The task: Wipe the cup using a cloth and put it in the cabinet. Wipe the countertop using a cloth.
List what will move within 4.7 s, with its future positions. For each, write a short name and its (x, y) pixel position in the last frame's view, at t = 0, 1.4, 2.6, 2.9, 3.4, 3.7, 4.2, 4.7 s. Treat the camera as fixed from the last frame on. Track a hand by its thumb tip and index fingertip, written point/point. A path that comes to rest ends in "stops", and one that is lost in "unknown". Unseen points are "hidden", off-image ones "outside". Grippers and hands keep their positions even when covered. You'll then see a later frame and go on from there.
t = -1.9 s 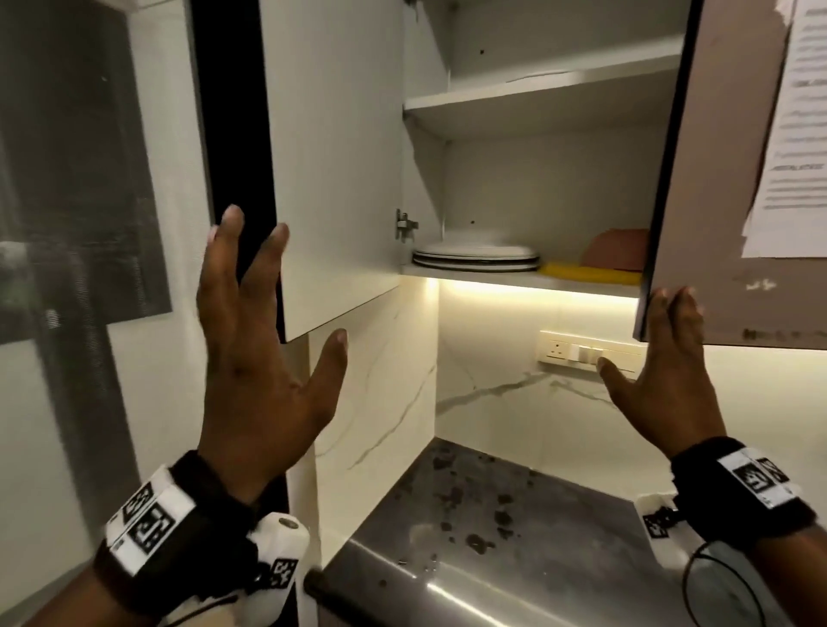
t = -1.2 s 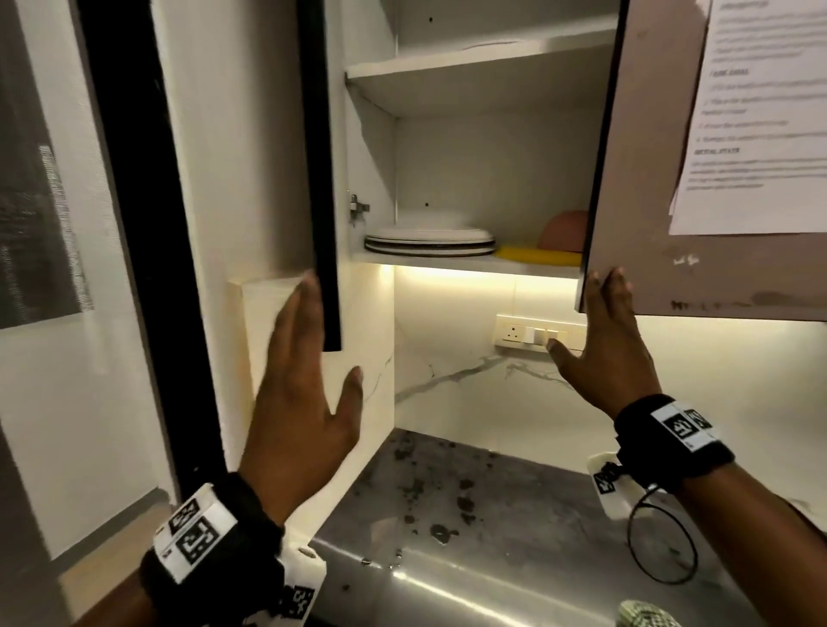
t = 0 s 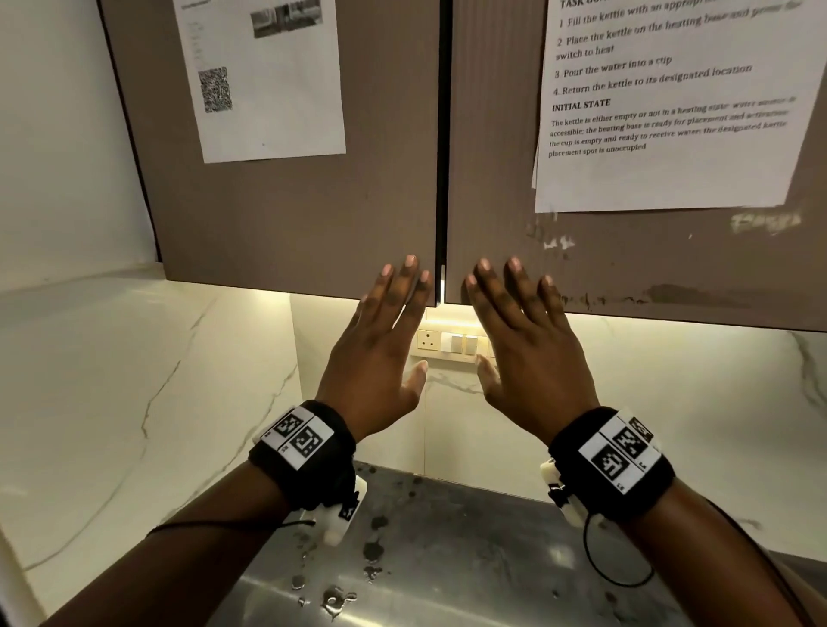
green checked cloth: hidden outside outside outside (341, 523) outside (392, 490) (328, 464)
left hand: (431, 363)/(419, 273) (357, 565)/(356, 518) (246, 580)/(250, 556) (251, 569)/(253, 548) (243, 569)/(244, 550) (257, 550)/(256, 533) (247, 577)/(247, 563) (219, 600)/(219, 585)
right hand: (484, 357)/(483, 277) outside outside/(273, 617) outside (316, 543)/(315, 515) outside (375, 505)/(373, 486) (309, 479)/(316, 461)

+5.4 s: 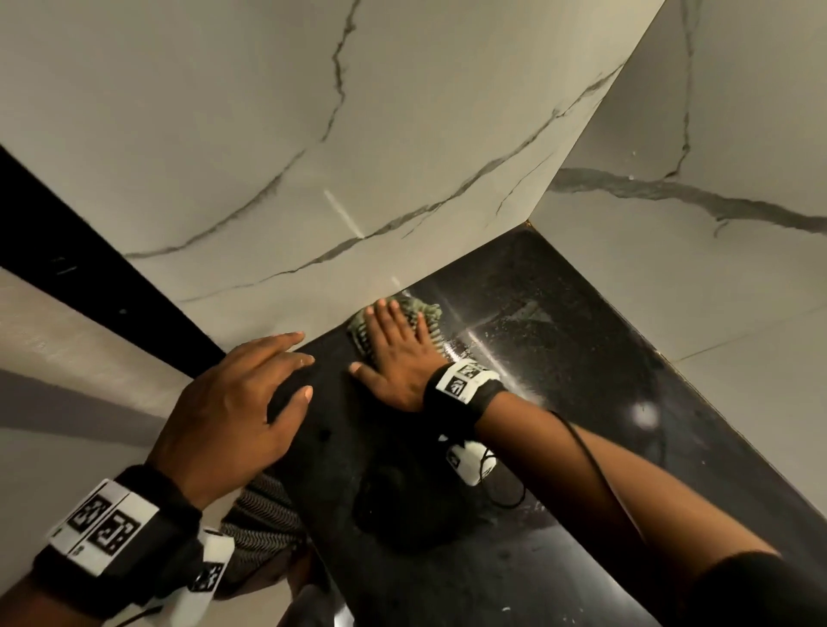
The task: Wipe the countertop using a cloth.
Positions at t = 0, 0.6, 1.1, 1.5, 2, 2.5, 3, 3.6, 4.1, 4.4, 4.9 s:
green checked cloth: (397, 328) (529, 316) (409, 325) (306, 392) (381, 498) (330, 471) (495, 606) outside outside (611, 568) outside
left hand: (306, 396)/(310, 370) (309, 409)/(311, 380) (274, 425)/(277, 397) (244, 456)/(248, 419) (231, 492)/(238, 455) (241, 550)/(250, 505) (299, 581)/(311, 542) outside outside outside/(465, 625) outside/(523, 582)
right hand: (352, 365)/(370, 311) (501, 330)/(504, 299) (362, 347)/(385, 301) (246, 448)/(263, 383) (374, 557)/(349, 496) (305, 534)/(288, 470) outside/(466, 590) outside/(364, 626) outside (564, 582)/(577, 519) outside

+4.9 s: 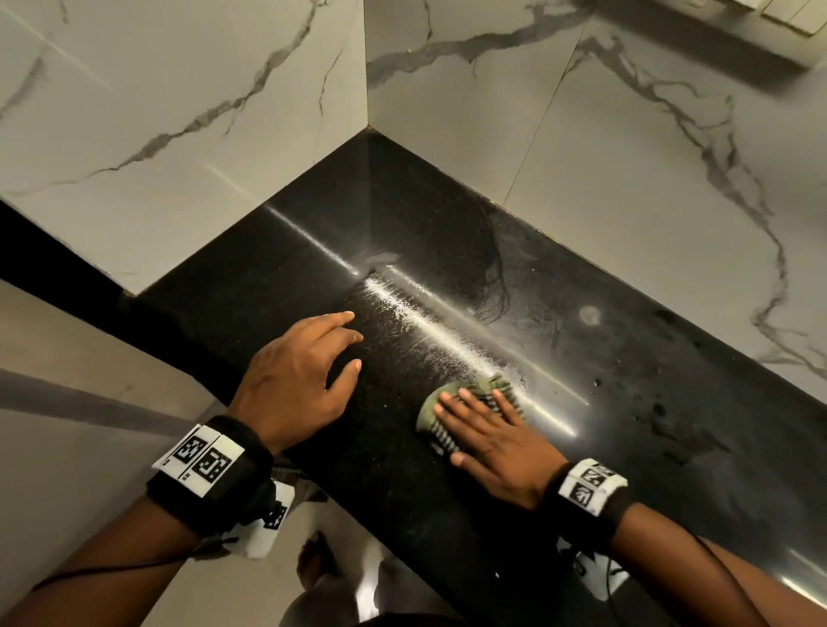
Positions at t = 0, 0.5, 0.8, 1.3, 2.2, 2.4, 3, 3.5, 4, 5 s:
green checked cloth: (468, 414) (521, 269) (496, 222) (415, 230) (546, 266) (585, 277) (586, 282) (523, 239) (577, 311) (531, 538)
left hand: (354, 368)/(356, 345) (348, 336)/(348, 318) (323, 336)/(322, 317) (298, 371)/(295, 349) (372, 415)/(366, 385) (380, 425)/(374, 394) (395, 437)/(391, 407) (384, 424)/(381, 396) (381, 461)/(381, 428) (396, 601)/(396, 543)
right hand: (457, 455)/(440, 407) (494, 284)/(497, 256) (468, 232)/(477, 209) (385, 247)/(389, 217) (516, 280)/(520, 250) (556, 288)/(564, 260) (555, 291)/(566, 266) (501, 249)/(506, 223) (543, 318)/(552, 288) (510, 575)/(496, 514)

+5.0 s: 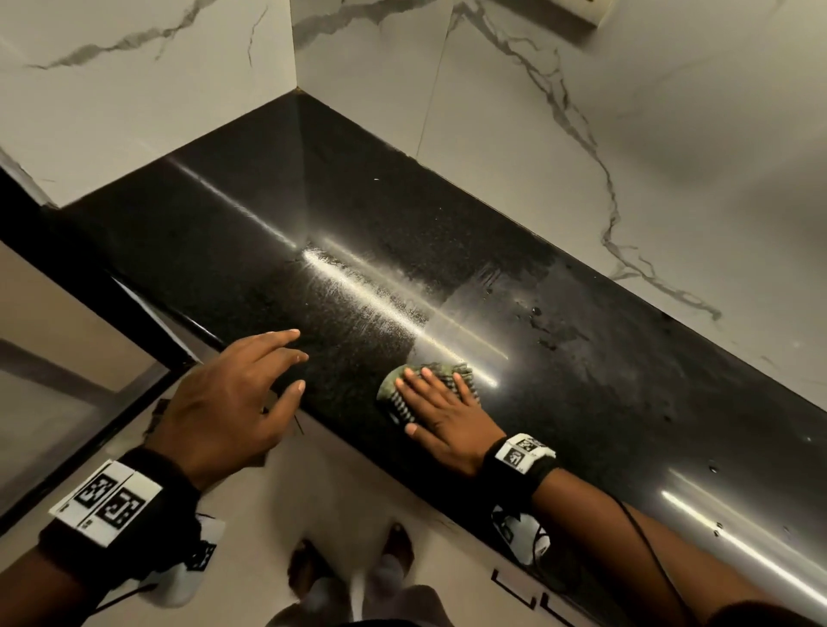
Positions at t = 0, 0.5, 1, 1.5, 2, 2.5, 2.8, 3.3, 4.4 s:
green checked cloth: (428, 394) (340, 362) (389, 424) (491, 381) (532, 280) (448, 312) (431, 398) (537, 290) (598, 311)
left hand: (299, 389)/(304, 364) (276, 411)/(280, 385) (277, 406)/(281, 379) (347, 401)/(349, 380) (373, 389)/(370, 369) (392, 377)/(387, 358) (409, 372)/(403, 351) (435, 371)/(424, 354) (454, 422)/(446, 399)
right hand: (410, 424)/(400, 379) (308, 396)/(306, 346) (373, 469)/(358, 417) (469, 404)/(464, 362) (504, 289)/(512, 264) (423, 338)/(417, 301) (429, 441)/(405, 398) (516, 308)/(513, 278) (569, 315)/(577, 294)

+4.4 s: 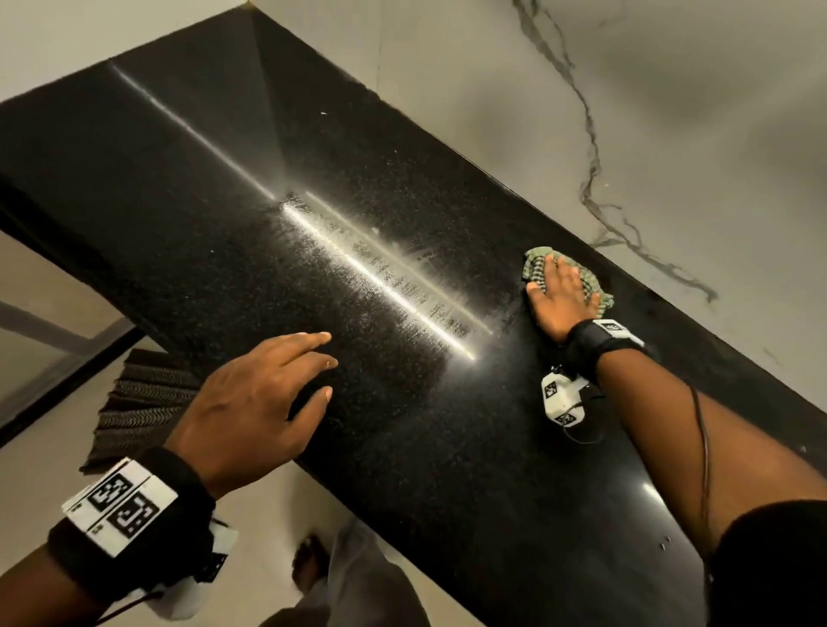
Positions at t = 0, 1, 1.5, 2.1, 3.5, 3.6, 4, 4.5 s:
green checked cloth: (566, 282) (403, 501) (489, 438) (588, 324) (617, 392) (588, 409) (506, 515) (596, 529)
left hand: (324, 397)/(332, 370) (330, 508)/(343, 461) (350, 497)/(358, 456) (405, 464)/(402, 430) (444, 521)/(447, 481) (441, 531)/(444, 489) (466, 550)/(464, 503) (523, 559)/(519, 517)
right hand: (530, 285)/(546, 260) (377, 543)/(374, 479) (460, 466)/(461, 412) (554, 332)/(563, 299) (575, 395)/(591, 360) (546, 415)/(560, 375) (468, 549)/(472, 486) (570, 564)/(562, 504)

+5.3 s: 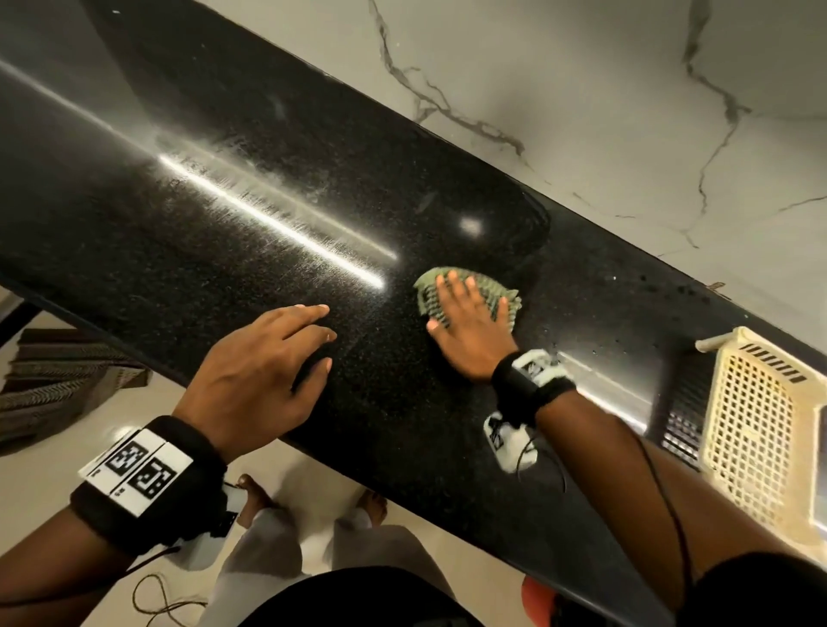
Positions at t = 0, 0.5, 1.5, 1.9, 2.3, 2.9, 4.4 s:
green checked cloth: (467, 300) (470, 440) (542, 219) (570, 228) (638, 280) (616, 401) (650, 305)
left hand: (323, 367)/(328, 343) (382, 363)/(388, 339) (394, 351)/(394, 331) (401, 354)/(398, 336) (397, 378)/(397, 357) (396, 428)/(402, 399) (391, 380)/(396, 358)
right hand: (431, 320)/(439, 280) (447, 483)/(438, 429) (513, 228)/(520, 202) (541, 231)/(549, 207) (607, 275)/(628, 260) (577, 394)/(597, 366) (620, 295)/(647, 283)

